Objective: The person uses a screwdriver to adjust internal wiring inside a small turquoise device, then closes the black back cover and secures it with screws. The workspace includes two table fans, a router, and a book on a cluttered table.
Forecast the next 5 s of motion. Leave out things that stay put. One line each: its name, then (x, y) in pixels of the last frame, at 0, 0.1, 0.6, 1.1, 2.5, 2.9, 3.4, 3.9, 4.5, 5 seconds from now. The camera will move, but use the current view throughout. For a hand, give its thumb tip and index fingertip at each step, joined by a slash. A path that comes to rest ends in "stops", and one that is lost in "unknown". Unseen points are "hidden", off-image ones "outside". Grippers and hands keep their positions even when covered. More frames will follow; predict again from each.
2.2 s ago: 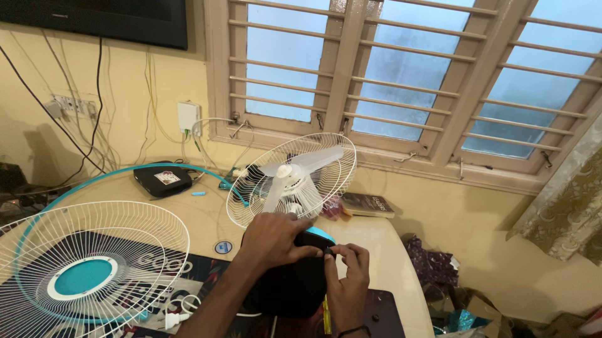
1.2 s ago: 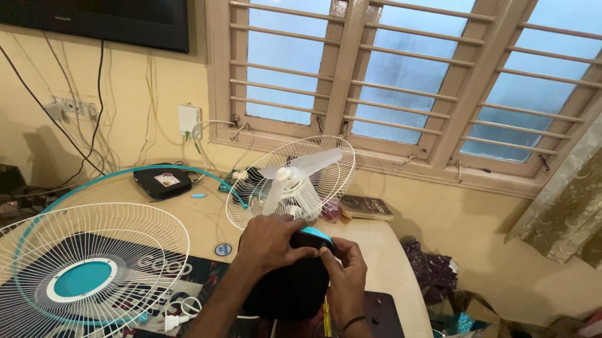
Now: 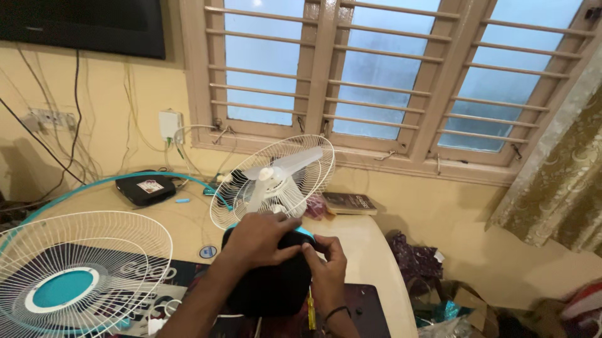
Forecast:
yellow-handled screwdriver: (310, 304) (310, 304) (310, 304) (310, 304) (337, 267) (323, 272) (309, 271) (308, 271) (308, 269) (314, 269)
right hand: (307, 245)/(312, 240) (305, 244)/(310, 239) (303, 243)/(309, 236) (309, 246)/(314, 241) (335, 276)/(339, 263) (324, 278)/(325, 263) (311, 281)/(312, 260) (310, 280)/(311, 257) (306, 278)/(310, 252) (321, 274)/(313, 264)

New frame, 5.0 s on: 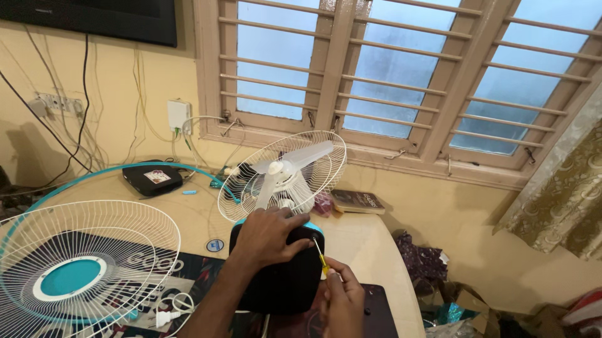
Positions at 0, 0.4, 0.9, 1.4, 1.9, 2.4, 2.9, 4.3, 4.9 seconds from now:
right hand: (331, 271)/(322, 261) (333, 273)/(327, 262) (324, 279)/(329, 264) (322, 280)/(326, 264) (324, 273)/(330, 262) (336, 270)/(333, 269) (329, 282)/(333, 270) (333, 270)/(332, 278) (326, 284)/(331, 269)

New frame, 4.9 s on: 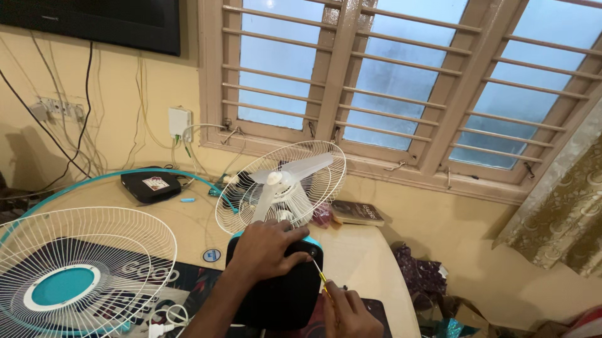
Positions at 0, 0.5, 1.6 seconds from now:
right hand: (326, 297)/(331, 281) (327, 292)/(331, 280) (329, 285)/(334, 285)

